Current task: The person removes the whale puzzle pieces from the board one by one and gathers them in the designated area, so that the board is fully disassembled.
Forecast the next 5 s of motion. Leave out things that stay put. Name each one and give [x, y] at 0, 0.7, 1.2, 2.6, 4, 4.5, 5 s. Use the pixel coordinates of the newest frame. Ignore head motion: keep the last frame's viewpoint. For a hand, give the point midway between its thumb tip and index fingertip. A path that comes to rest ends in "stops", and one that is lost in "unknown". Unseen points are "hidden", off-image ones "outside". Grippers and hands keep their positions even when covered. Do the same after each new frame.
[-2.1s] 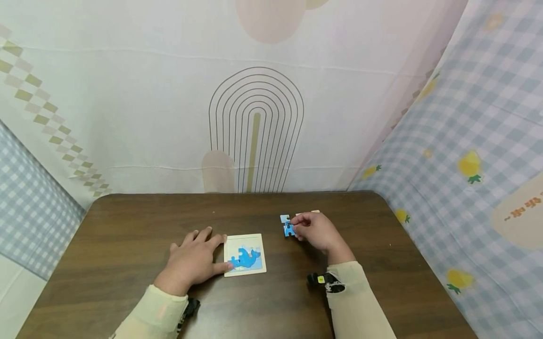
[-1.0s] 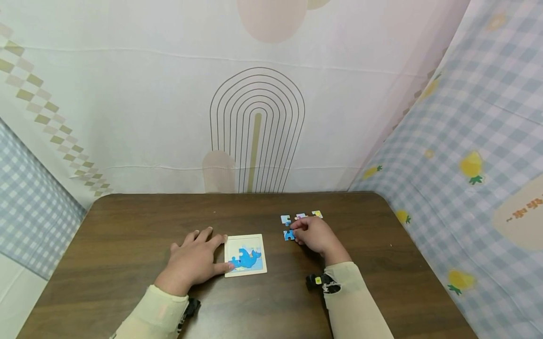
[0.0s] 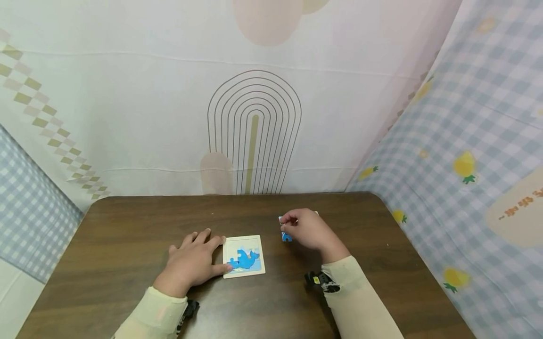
blue whale back puzzle piece: [243, 255] [243, 255] [243, 255] [243, 253] [243, 255] [244, 251] [263, 242]
right hand: [283, 226] [249, 247] [242, 249] [243, 253] [240, 257] [244, 251] [264, 237]

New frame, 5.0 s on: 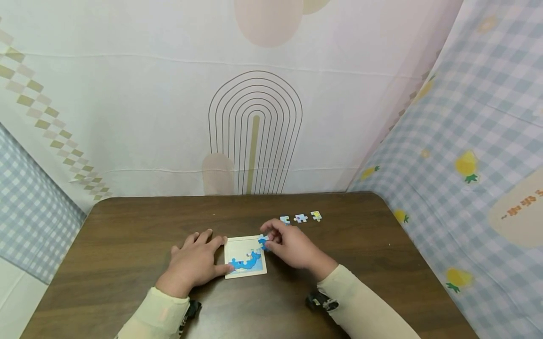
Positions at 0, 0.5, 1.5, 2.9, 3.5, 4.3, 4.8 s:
blue whale back puzzle piece: [264, 242] [279, 236] [308, 230] stops
right hand: [265, 237] [283, 233] [312, 225] [310, 230] [310, 230] [284, 233] [261, 248]

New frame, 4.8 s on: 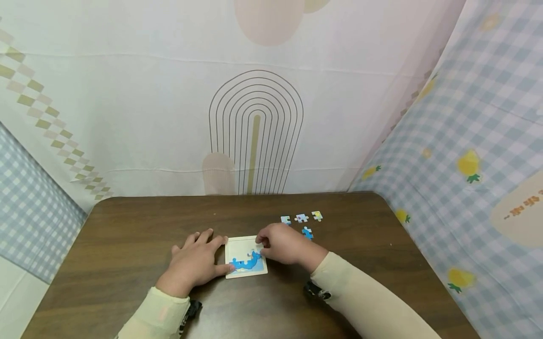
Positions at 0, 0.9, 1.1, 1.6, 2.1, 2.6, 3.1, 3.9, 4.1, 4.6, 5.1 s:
blue and white whale head puzzle piece: [256, 254] [256, 255] [255, 255] [255, 254] [256, 255] [260, 250] [264, 243] [291, 232] [300, 231] [320, 231] [324, 230]
right hand: [261, 248] [259, 253] [258, 252] [257, 252] [259, 255] [260, 257] [266, 240] [294, 229] [304, 227] [323, 225] [329, 226]

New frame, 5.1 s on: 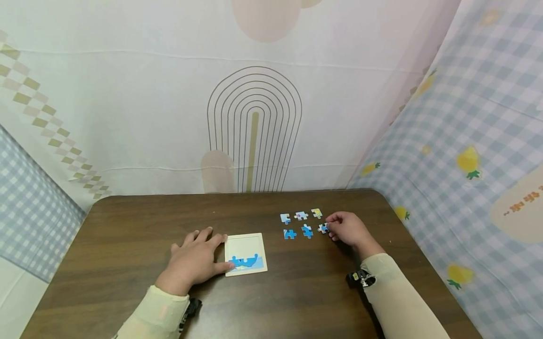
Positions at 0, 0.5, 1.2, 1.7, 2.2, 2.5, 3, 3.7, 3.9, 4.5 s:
right hand: [328, 224] [328, 224] [293, 227] [248, 251] [237, 258] [238, 261] [237, 262] [237, 262] [237, 262] [239, 257]

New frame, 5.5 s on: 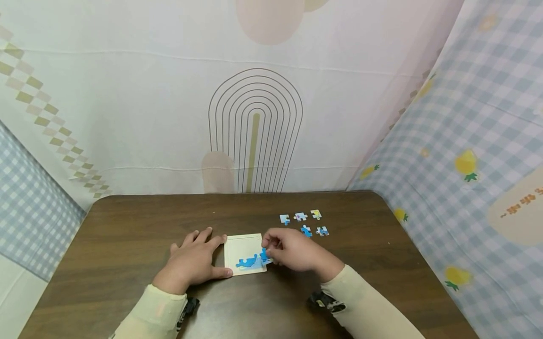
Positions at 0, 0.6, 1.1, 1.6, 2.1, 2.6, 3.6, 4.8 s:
blue and white corner puzzle piece: [266, 257] [291, 256] stops
right hand: [267, 250] [294, 248] [297, 251] [296, 250] [297, 250] [291, 243] [253, 260] [248, 264]

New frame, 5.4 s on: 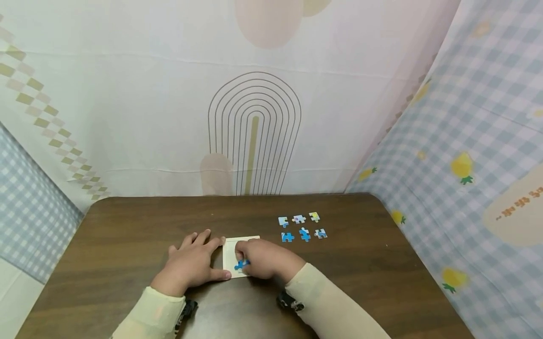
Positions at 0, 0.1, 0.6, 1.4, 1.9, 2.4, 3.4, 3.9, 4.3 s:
blue whale belly puzzle piece: [241, 266] [241, 266] [242, 266] [270, 255] [289, 251] [309, 247] [310, 255] stops
right hand: [247, 264] [248, 263] [248, 260] [271, 248] [293, 242] [313, 240] [313, 249] stops

